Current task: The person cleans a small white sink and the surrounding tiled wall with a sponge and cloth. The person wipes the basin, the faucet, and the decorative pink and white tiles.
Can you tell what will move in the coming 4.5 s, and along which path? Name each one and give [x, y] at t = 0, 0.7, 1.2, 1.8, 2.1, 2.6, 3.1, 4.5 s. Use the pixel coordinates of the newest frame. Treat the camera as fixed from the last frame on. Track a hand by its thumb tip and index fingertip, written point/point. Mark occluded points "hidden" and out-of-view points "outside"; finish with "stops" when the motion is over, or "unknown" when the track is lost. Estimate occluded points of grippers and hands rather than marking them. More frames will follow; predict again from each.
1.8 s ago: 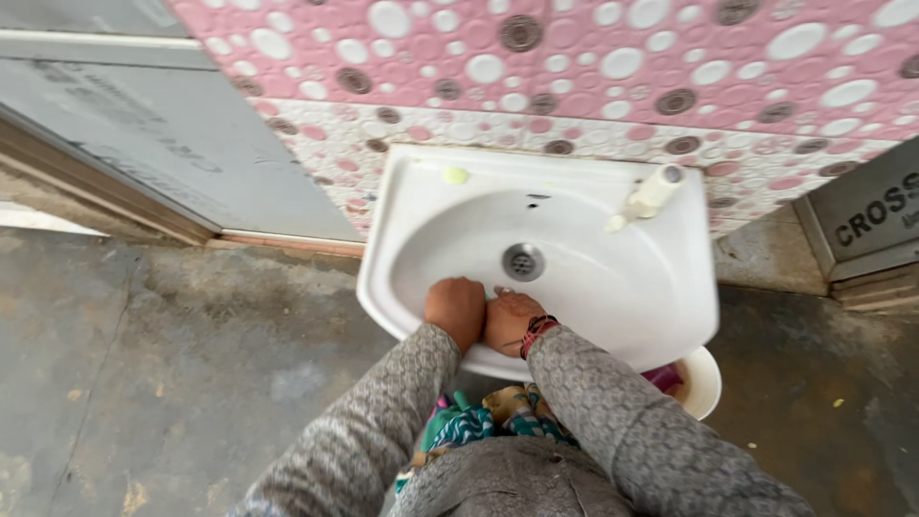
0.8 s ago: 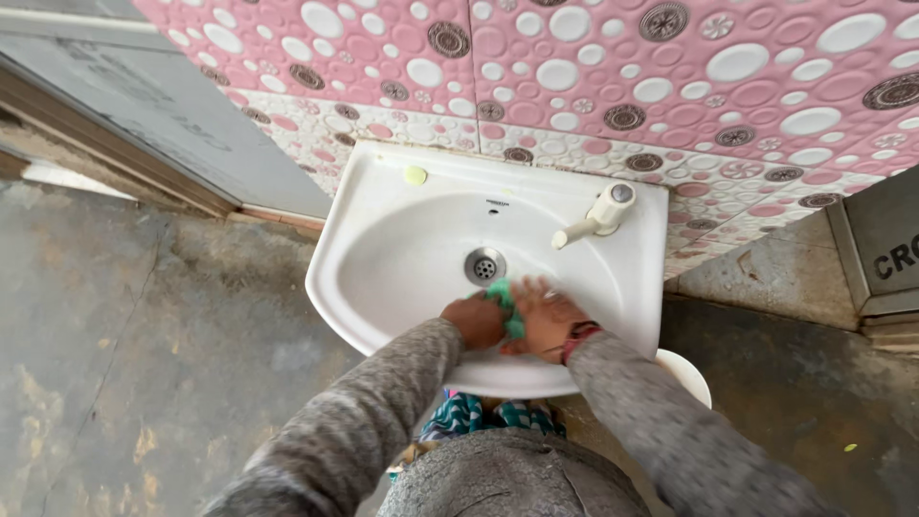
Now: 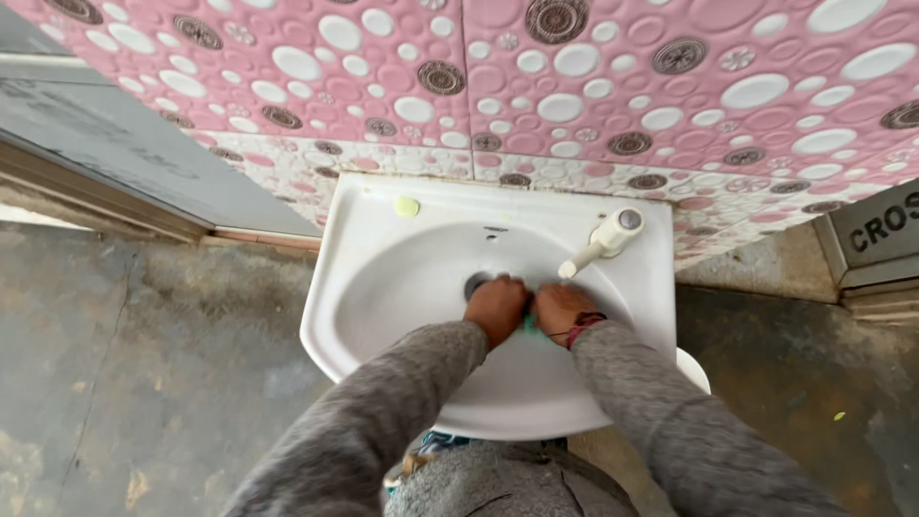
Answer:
green cleaning cloth: [528, 319] [486, 361] [574, 368] [535, 377] [548, 373] [429, 381] [447, 392] [545, 375]
left hand: [515, 319]/[520, 315] [471, 352]/[473, 348] [579, 387]/[568, 371] [556, 397]/[548, 382] [571, 406]/[557, 388] [431, 415]/[427, 384] [459, 419]/[453, 374] [551, 392]/[534, 395]
right hand: [541, 326]/[544, 317] [489, 360]/[494, 355] [568, 368]/[569, 366] [560, 388]/[554, 393] [577, 389]/[575, 381] [449, 409]/[441, 381] [466, 395]/[452, 363] [566, 376]/[567, 381]

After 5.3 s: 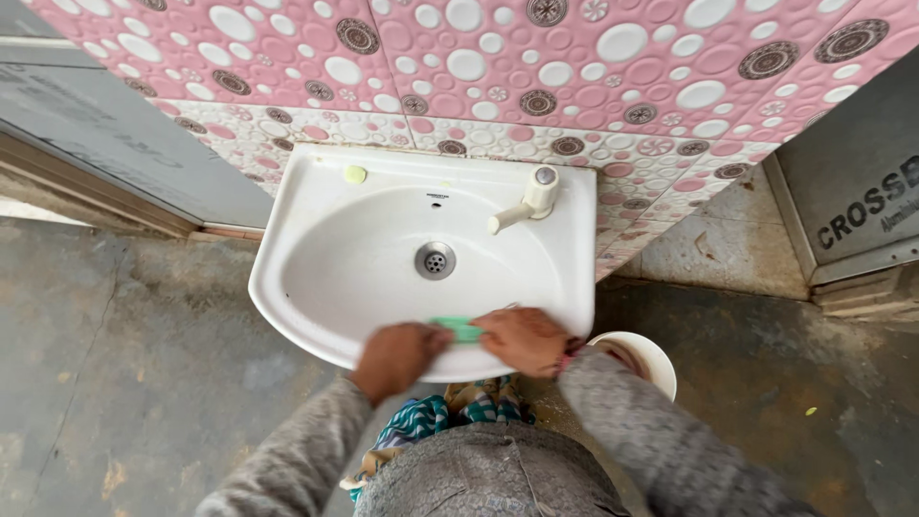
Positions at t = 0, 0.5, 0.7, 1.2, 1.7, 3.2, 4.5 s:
green cleaning cloth: [457, 330] [497, 303] [421, 311] [470, 313] [373, 316] [470, 305] [450, 308]
left hand: [449, 337]/[442, 345] [505, 332]/[495, 336] [418, 336]/[406, 338] [472, 340]/[459, 349] [373, 339]/[397, 323] [472, 343]/[458, 330] [436, 300]/[430, 300]
right hand: [489, 338]/[483, 333] [502, 324]/[501, 299] [433, 336]/[434, 308] [467, 334]/[475, 299] [360, 337]/[378, 309] [480, 329]/[497, 314] [462, 308]/[455, 299]

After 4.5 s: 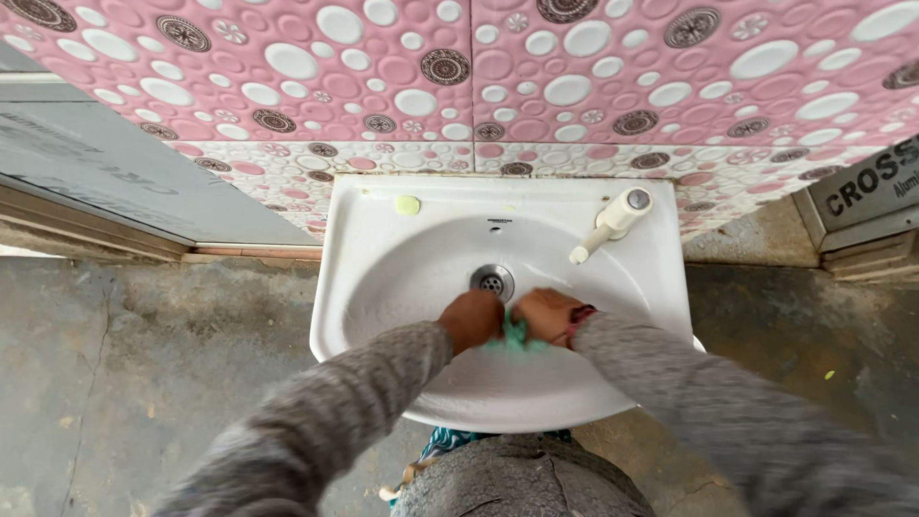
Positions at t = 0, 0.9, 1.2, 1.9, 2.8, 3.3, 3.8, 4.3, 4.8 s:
green cleaning cloth: [514, 335] [545, 308] [549, 291] [461, 322] [437, 340] [455, 311] [468, 293] [466, 308] [452, 325]
left hand: [498, 327]/[489, 326] [534, 292]/[532, 296] [531, 280]/[533, 263] [450, 301]/[453, 292] [445, 319]/[439, 306] [449, 292]/[445, 290] [464, 278]/[464, 274] [473, 278]/[469, 280] [461, 299]/[459, 297]
right hand: [529, 334]/[518, 324] [560, 308]/[556, 306] [555, 278]/[559, 283] [463, 324]/[467, 309] [461, 346]/[462, 339] [460, 330]/[479, 324] [457, 306]/[472, 295] [485, 300]/[488, 301] [475, 325]/[477, 324]

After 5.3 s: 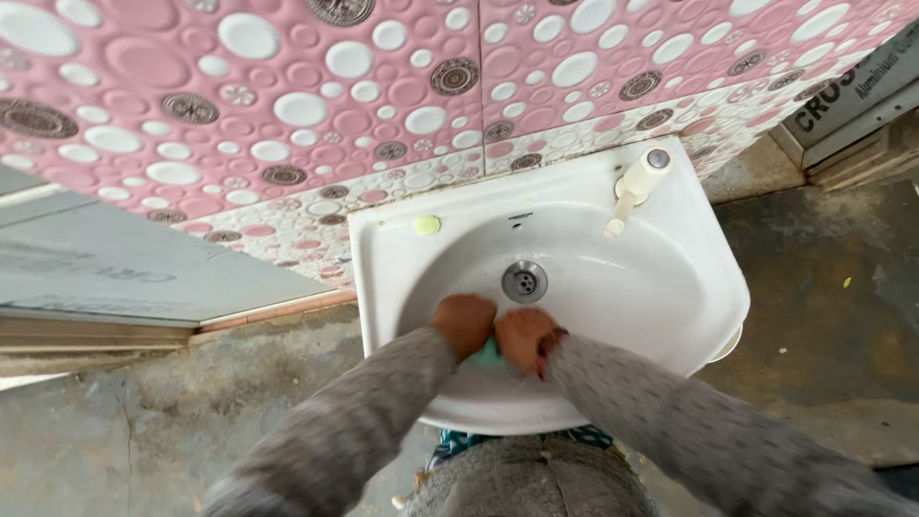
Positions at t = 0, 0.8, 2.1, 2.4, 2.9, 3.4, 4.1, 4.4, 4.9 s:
green cleaning cloth: [490, 353] [501, 306] [474, 346] [578, 340] [494, 363] [461, 367] [504, 353] [454, 362] [482, 382]
left hand: [486, 327]/[483, 322] [517, 339]/[501, 307] [497, 364]/[492, 368] [605, 355]/[583, 354] [511, 384]/[497, 382] [458, 381]/[456, 358] [515, 386]/[508, 385] [447, 380]/[450, 374] [493, 402]/[482, 383]
right hand: [513, 349]/[520, 349] [525, 351]/[509, 311] [511, 354]/[514, 348] [614, 333]/[608, 336] [524, 361]/[539, 365] [491, 381]/[489, 378] [524, 366]/[530, 360] [471, 393]/[468, 383] [496, 399]/[490, 379]

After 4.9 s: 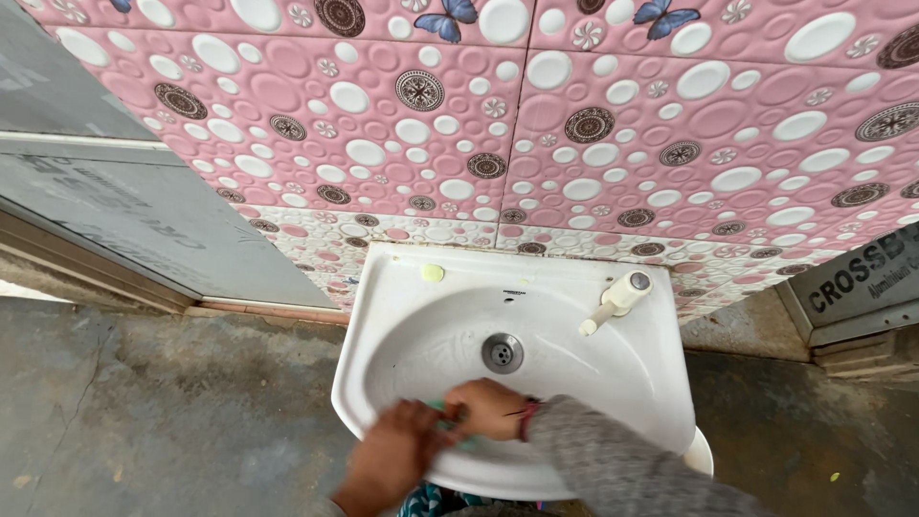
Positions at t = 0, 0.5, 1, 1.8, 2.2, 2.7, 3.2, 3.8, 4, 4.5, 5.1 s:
green cleaning cloth: [444, 418] [416, 407] [380, 381] [399, 316] [388, 317] [389, 317] [388, 334] [388, 333] [413, 295] [396, 301] [399, 285]
left hand: [447, 439]/[443, 418] [408, 430]/[409, 403] [379, 415]/[373, 375] [384, 338]/[389, 302] [381, 347]/[382, 310] [381, 340]/[383, 308] [383, 355]/[383, 323] [375, 361]/[375, 329] [398, 317]/[400, 282] [388, 335]/[386, 302] [394, 317]/[391, 289]
right hand: [450, 438]/[452, 419] [430, 436]/[428, 419] [403, 424]/[394, 398] [404, 354]/[409, 326] [397, 356]/[401, 327] [397, 355]/[401, 329] [400, 360]/[402, 340] [402, 363]/[401, 345] [420, 334]/[427, 302] [405, 348]/[400, 303] [414, 307]/[414, 292]

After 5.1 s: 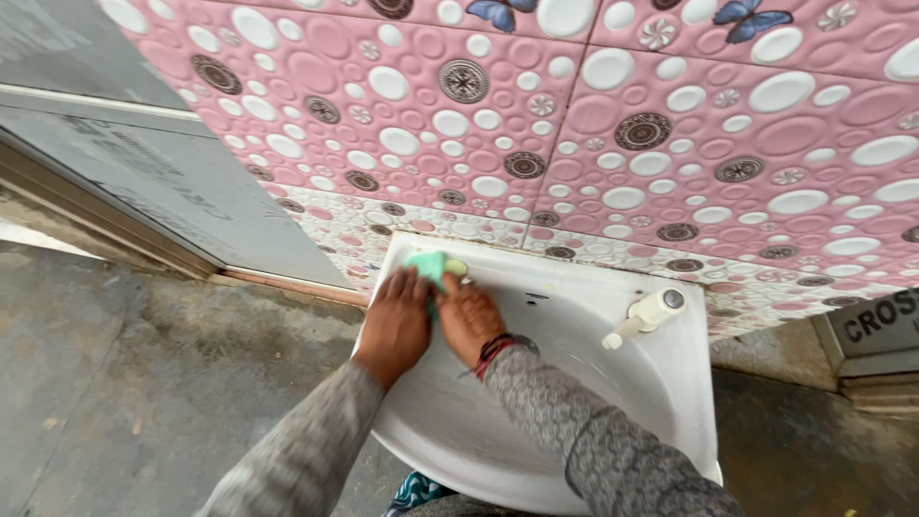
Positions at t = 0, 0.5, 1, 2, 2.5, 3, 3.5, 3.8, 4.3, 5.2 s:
green cleaning cloth: [428, 274] [419, 265] [405, 295] [404, 292] [399, 283] [392, 298] [392, 295] [410, 256] [427, 247] [412, 232]
left hand: [421, 306]/[420, 278] [417, 305]/[416, 271] [407, 341]/[401, 293] [412, 336]/[397, 286] [403, 334]/[394, 276] [406, 338]/[381, 298] [411, 323]/[388, 300] [420, 285]/[400, 255] [423, 277]/[418, 238] [411, 274]/[414, 238]
right hand: [441, 299]/[442, 283] [432, 289]/[428, 261] [423, 315]/[412, 290] [420, 326]/[417, 297] [410, 311]/[409, 281] [404, 325]/[387, 283] [398, 320]/[379, 283] [418, 282]/[406, 252] [436, 277]/[439, 254] [431, 263]/[429, 249]

